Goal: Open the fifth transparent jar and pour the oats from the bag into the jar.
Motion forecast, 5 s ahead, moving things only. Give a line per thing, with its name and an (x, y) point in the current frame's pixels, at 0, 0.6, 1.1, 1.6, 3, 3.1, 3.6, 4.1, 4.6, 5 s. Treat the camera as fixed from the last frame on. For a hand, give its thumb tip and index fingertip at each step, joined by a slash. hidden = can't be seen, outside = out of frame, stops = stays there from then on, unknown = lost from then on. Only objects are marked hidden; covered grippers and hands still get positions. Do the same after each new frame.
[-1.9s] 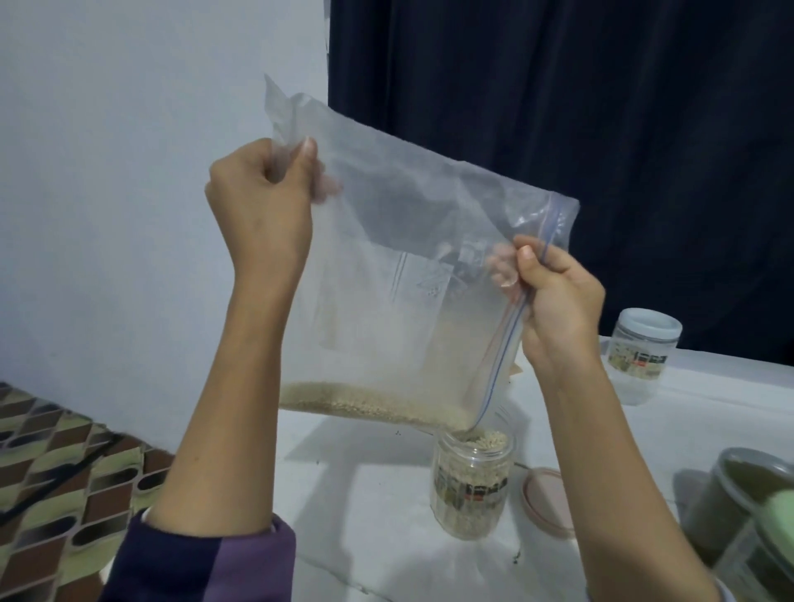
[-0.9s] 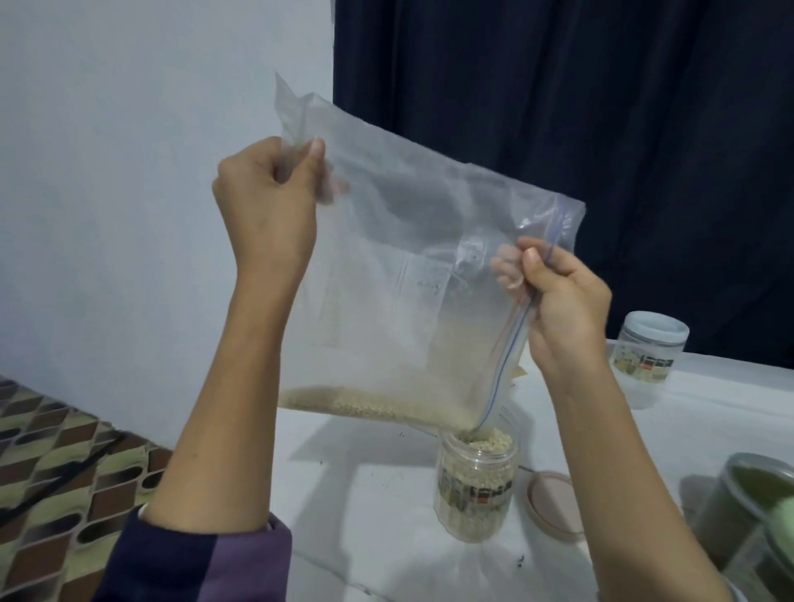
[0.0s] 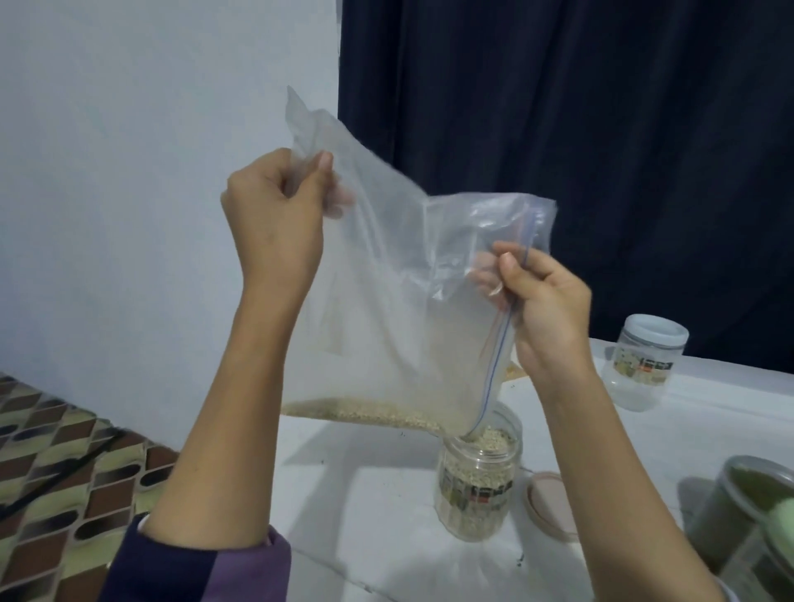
clear zip bag of oats: (399, 292) (402, 287) (405, 284) (397, 283) (401, 291) (405, 285) (406, 277) (409, 280) (417, 290) (401, 296)
left hand: (315, 145)/(331, 181) (304, 152)/(317, 184) (313, 148)/(322, 177) (304, 153)/(307, 181) (321, 156)/(318, 182) (327, 152)/(326, 176) (326, 134)/(324, 157) (338, 140)/(332, 163) (340, 153)/(337, 181) (332, 153)/(329, 178)
right hand: (503, 260)/(494, 250) (518, 255)/(510, 243) (522, 255)/(517, 243) (512, 250)/(503, 239) (505, 253)/(496, 242) (509, 253)/(502, 243) (518, 252)/(512, 242) (525, 257)/(519, 245) (527, 259)/(521, 247) (508, 267)/(501, 255)

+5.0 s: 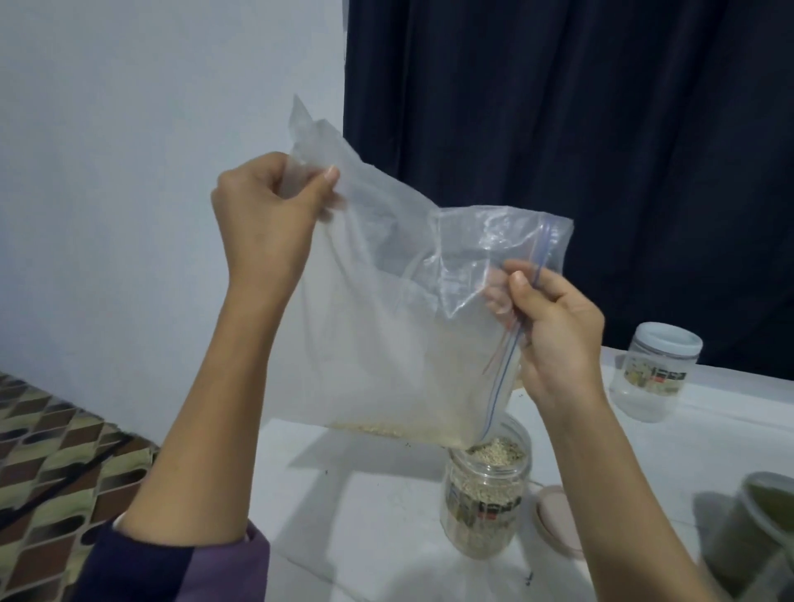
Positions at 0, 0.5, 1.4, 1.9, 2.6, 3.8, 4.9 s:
clear zip bag of oats: (407, 308) (424, 298) (441, 279) (439, 279) (446, 275) (445, 277) (479, 274)
left hand: (337, 164)/(334, 189) (346, 179)/(344, 205) (329, 231)/(337, 264) (338, 227)/(343, 253) (347, 221)/(343, 248) (347, 213)/(338, 248) (444, 173)/(417, 199)
right hand: (516, 278)/(510, 265) (547, 279)/(545, 268) (565, 278)/(562, 266) (562, 275)/(560, 264) (562, 273)/(560, 262) (564, 272)/(562, 262) (594, 303)/(595, 292)

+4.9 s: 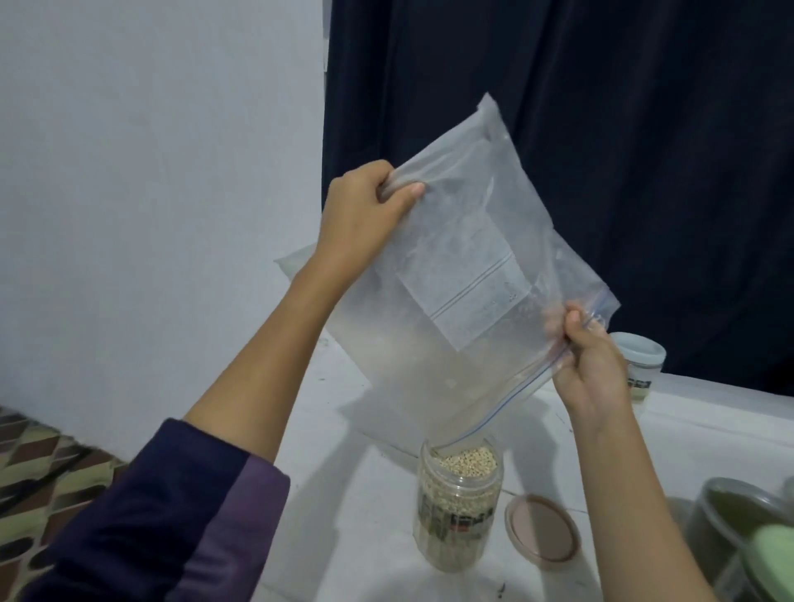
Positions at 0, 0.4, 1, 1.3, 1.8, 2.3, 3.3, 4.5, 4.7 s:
clear zip bag of oats: (453, 283) (461, 295) (450, 276) (422, 275) (468, 290) (652, 305) outside outside outside
left hand: (418, 183)/(390, 207) (452, 179)/(423, 200) (412, 174)/(384, 194) (362, 185)/(354, 194) (382, 277)/(385, 234) (583, 373)/(587, 310) outside outside outside
right hand: (564, 313)/(565, 302) (561, 328)/(567, 318) (559, 305)/(560, 296) (540, 288)/(540, 281) (576, 304)/(581, 299) (726, 348)/(709, 347) outside outside outside

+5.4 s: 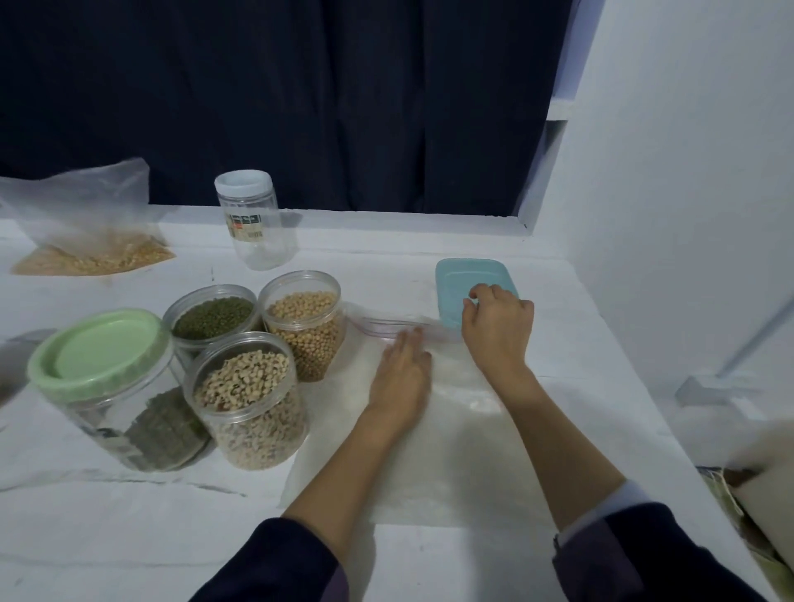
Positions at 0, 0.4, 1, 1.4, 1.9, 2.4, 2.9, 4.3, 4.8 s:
clear zip bag of oats: (437, 425) (434, 427) (439, 409) (438, 407) (435, 408) (404, 409) (389, 382) (389, 382) hidden
clear jar of yellow beans: (304, 324) (304, 324) (304, 324) (304, 324) (304, 324) (316, 326) (311, 303) (279, 298) (279, 298)
left hand: (419, 364)/(422, 338) (432, 374)/(444, 349) (455, 350)/(447, 327) (460, 348)/(449, 328) (424, 334)/(426, 313) (343, 330)/(308, 260) (335, 303)/(290, 238) (81, 146)/(107, 171) outside
right hand: (469, 313)/(473, 313) (448, 328)/(458, 293) (449, 275)/(451, 261) (429, 268)/(432, 263) (444, 347)/(446, 320) (362, 334)/(359, 319) (325, 377)/(357, 326) (111, 164)/(117, 179) outside/(49, 295)

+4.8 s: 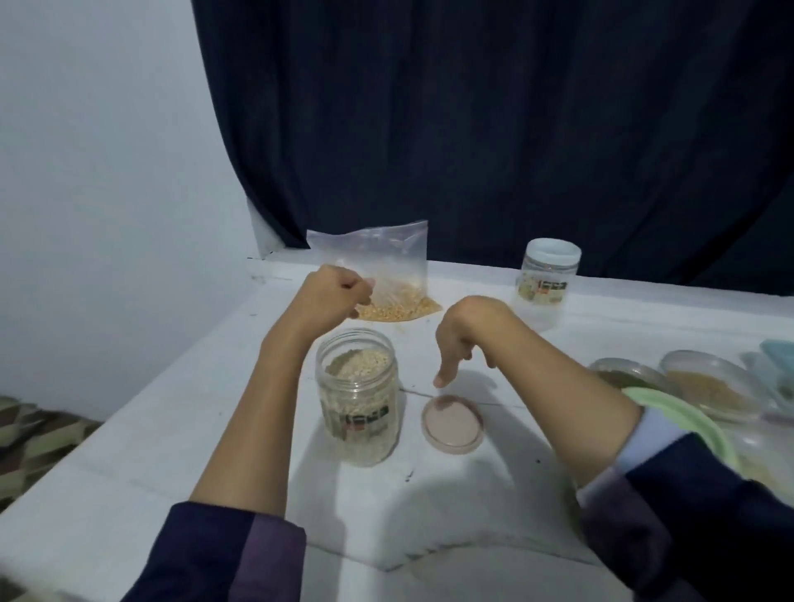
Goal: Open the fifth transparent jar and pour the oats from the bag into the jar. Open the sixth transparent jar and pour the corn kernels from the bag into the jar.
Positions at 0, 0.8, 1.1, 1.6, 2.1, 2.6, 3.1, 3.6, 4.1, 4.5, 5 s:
transparent labelled jar of oats: (360, 401) (373, 402) (368, 403) (370, 405) (378, 412) (382, 419) (392, 425) (391, 425) (483, 398) (555, 361) (590, 341)
pink round lid: (453, 423) (384, 328) (360, 349) (359, 353) (368, 360) (366, 358) (375, 362) (377, 362) (472, 347) (549, 315) (603, 306)
left hand: (372, 277)/(371, 295) (327, 312)/(365, 330) (333, 319)/(370, 334) (331, 324)/(369, 339) (332, 305)/(385, 334) (341, 314)/(385, 335) (350, 319)/(396, 341) (355, 326)/(384, 341) (440, 329)/(463, 335) (508, 298)/(534, 315) (524, 305)/(534, 306)
right hand: (434, 384)/(457, 351) (389, 330)/(419, 325) (362, 371)/(379, 332) (371, 374)/(396, 352) (388, 386)/(405, 354) (338, 373)/(348, 322) (347, 375)/(348, 337) (348, 379)/(358, 329) (471, 386)/(446, 321) (550, 348)/(522, 295) (565, 300)/(568, 294)

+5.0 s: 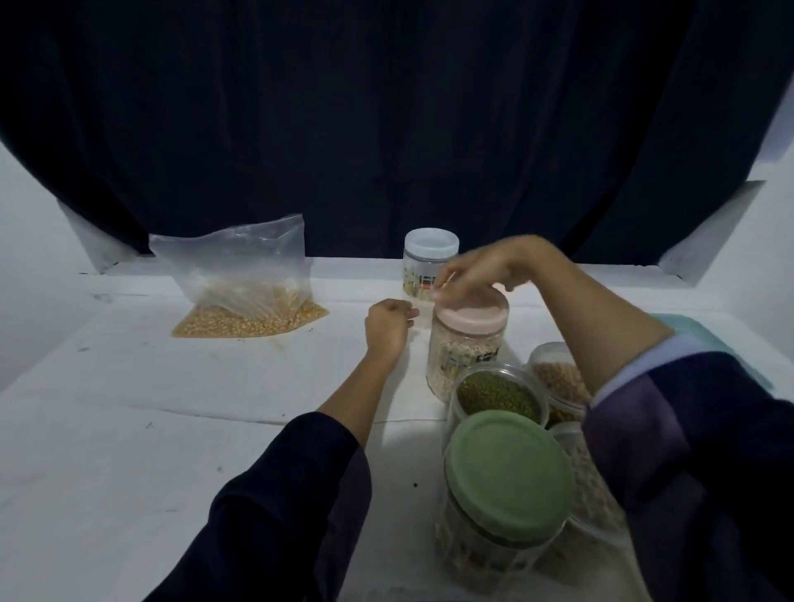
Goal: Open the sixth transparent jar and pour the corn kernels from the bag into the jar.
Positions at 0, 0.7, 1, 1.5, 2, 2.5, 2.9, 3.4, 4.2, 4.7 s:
empty transparent labelled jar: (427, 276) (428, 280) (426, 293) (339, 339) (222, 392) (220, 419) (223, 416) (234, 414) (251, 419) (269, 418)
light blue round lid: (431, 242) (423, 238) (418, 247) (320, 295) (176, 354) (174, 377) (173, 378) (103, 354) (322, 456) (330, 457)
left hand: (399, 308)/(411, 307) (457, 280)/(409, 255) (447, 293)/(406, 270) (358, 342)/(306, 307) (232, 389)/(195, 369) (223, 442)/(157, 396) (211, 446)/(159, 390) (225, 448)/(163, 394) (210, 478)/(176, 392) (136, 331)/(136, 324)
right hand: (430, 304)/(438, 294) (403, 252)/(436, 227) (395, 260)/(424, 244) (293, 310)/(322, 274) (115, 382)/(213, 310) (199, 383)/(244, 335) (226, 354)/(226, 338) (62, 386)/(75, 324) (308, 440)/(338, 408) (271, 315)/(275, 289)

